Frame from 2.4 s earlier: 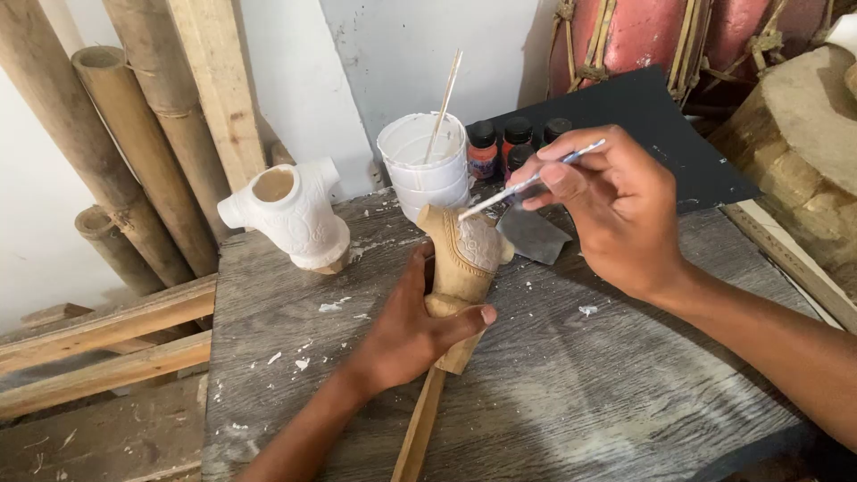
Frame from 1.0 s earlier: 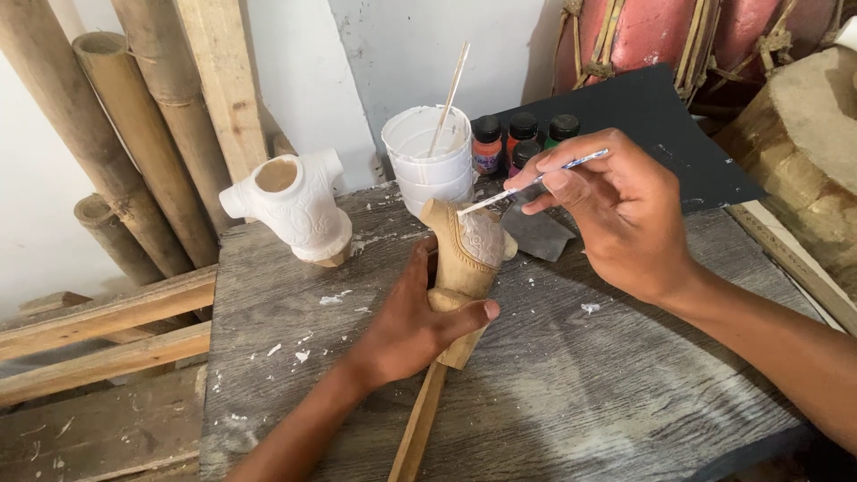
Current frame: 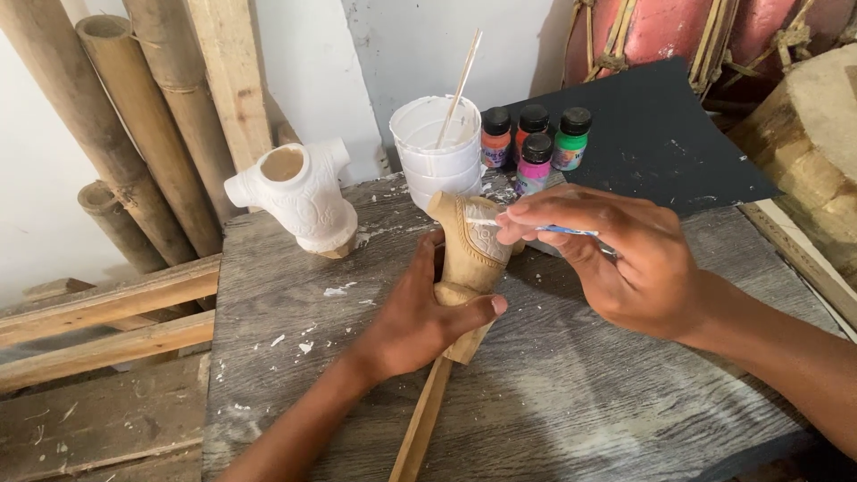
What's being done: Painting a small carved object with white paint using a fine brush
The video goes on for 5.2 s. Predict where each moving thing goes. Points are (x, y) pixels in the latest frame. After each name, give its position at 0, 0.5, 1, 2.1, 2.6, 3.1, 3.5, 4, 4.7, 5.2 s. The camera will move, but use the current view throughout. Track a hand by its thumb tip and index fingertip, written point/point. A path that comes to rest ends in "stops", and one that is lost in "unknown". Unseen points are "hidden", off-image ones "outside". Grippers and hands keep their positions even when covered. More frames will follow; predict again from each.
fine blue and white paintbrush: (533, 228) (538, 202) (515, 219) (528, 199) (519, 209) (535, 231) (517, 231) (511, 237) (533, 224) (519, 192)
right hand: (545, 239)/(525, 211) (556, 205)/(540, 194) (534, 227)/(513, 207) (543, 195)/(558, 183) (525, 212)/(539, 196) (538, 230)/(556, 213) (521, 233)/(533, 220) (507, 247)/(508, 232) (539, 219)/(539, 202) (532, 191)/(529, 184)

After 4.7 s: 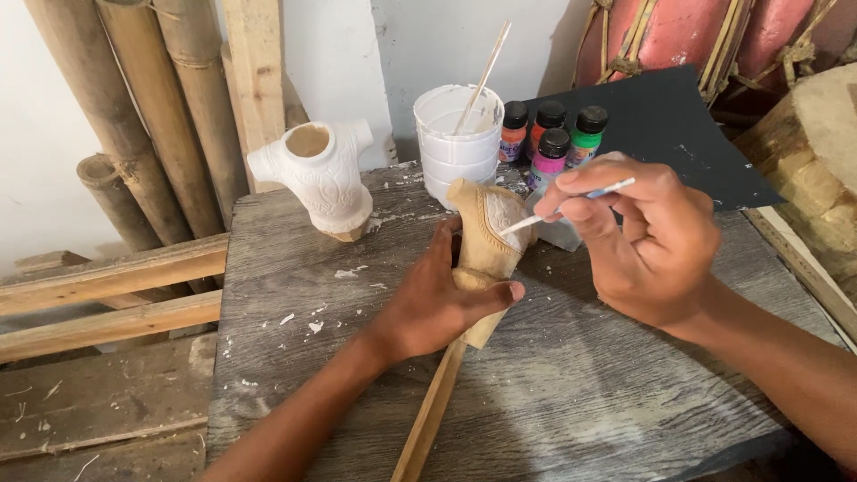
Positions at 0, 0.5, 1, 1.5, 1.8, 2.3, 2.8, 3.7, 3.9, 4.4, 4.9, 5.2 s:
fine blue and white paintbrush: (568, 206) (553, 176) (566, 211) (550, 213) (542, 226) (544, 227) (548, 201) (547, 199) (562, 205) (553, 199) (543, 187) (534, 193)
right hand: (575, 201)/(575, 185) (566, 175)/(563, 168) (569, 208)/(573, 192) (562, 216)/(558, 204) (550, 234)/(542, 228) (549, 233)/(539, 223) (562, 200)/(561, 190) (561, 200)/(555, 190) (576, 201)/(581, 186) (566, 198)/(567, 185) (558, 187)/(554, 188) (540, 198)/(534, 189)

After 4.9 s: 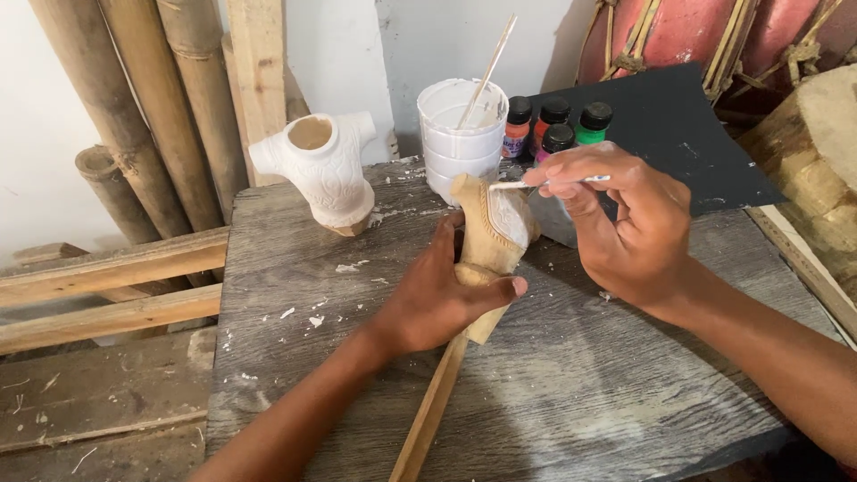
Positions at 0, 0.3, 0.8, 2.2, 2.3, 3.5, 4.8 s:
fine blue and white paintbrush: (550, 182) (540, 188) (543, 204) (548, 259) (550, 259) (578, 241) (581, 174)
right hand: (565, 182)/(561, 184) (547, 193)/(541, 185) (551, 213)/(533, 202) (556, 276)/(545, 264) (559, 279)/(548, 268) (583, 241)/(563, 232) (588, 172)/(593, 161)

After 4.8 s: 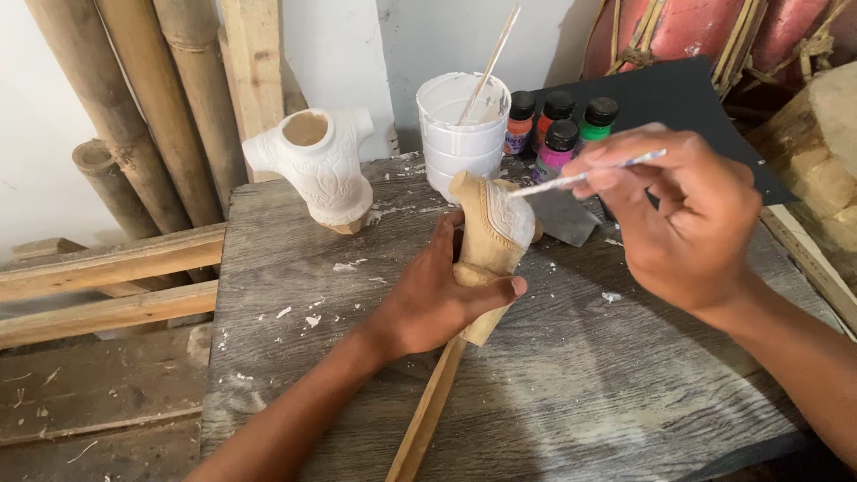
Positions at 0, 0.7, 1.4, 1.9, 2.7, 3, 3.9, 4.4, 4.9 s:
fine blue and white paintbrush: (587, 174) (589, 172) (585, 166) (580, 165) (576, 160) (581, 161) (582, 176) stops
right hand: (595, 172)/(600, 160) (609, 168)/(611, 158) (603, 164)/(601, 154) (599, 164)/(598, 152) (604, 155)/(598, 152) (603, 155)/(600, 150) (601, 171)/(597, 166) stops

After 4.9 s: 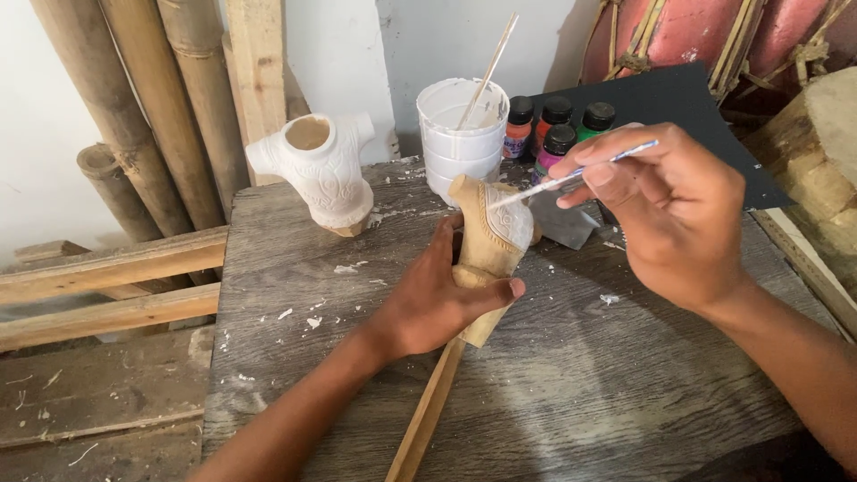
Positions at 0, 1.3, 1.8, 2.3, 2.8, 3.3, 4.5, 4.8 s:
fine blue and white paintbrush: (573, 175) (579, 190) (582, 190) (579, 191) (586, 192) stops
right hand: (593, 173)/(591, 163) (600, 186)/(592, 178) (602, 185)/(598, 177) (600, 190)/(591, 180) (603, 186)/(598, 177) (613, 186)/(607, 178) (602, 193)/(593, 182) (608, 178)/(599, 171)

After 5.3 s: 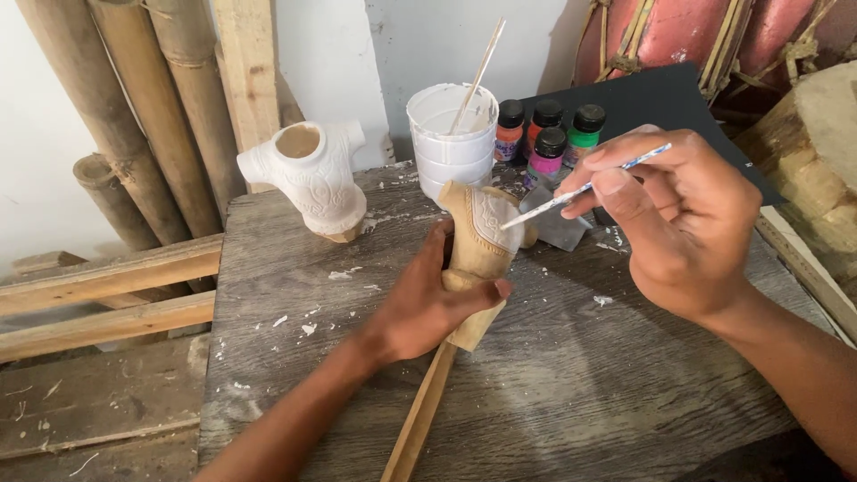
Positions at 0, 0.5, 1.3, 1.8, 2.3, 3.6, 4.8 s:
left hand: (508, 284)/(491, 231) (502, 280)/(491, 229) (502, 280)/(490, 231) (498, 283)/(488, 246) (497, 281)/(482, 243) (503, 276)/(468, 217) (500, 278)/(484, 225)
right hand: (605, 177)/(600, 169) (608, 164)/(601, 154) (601, 167)/(594, 157) (600, 167)/(593, 152) (604, 170)/(594, 159) (597, 175)/(586, 167) (594, 184)/(587, 174)

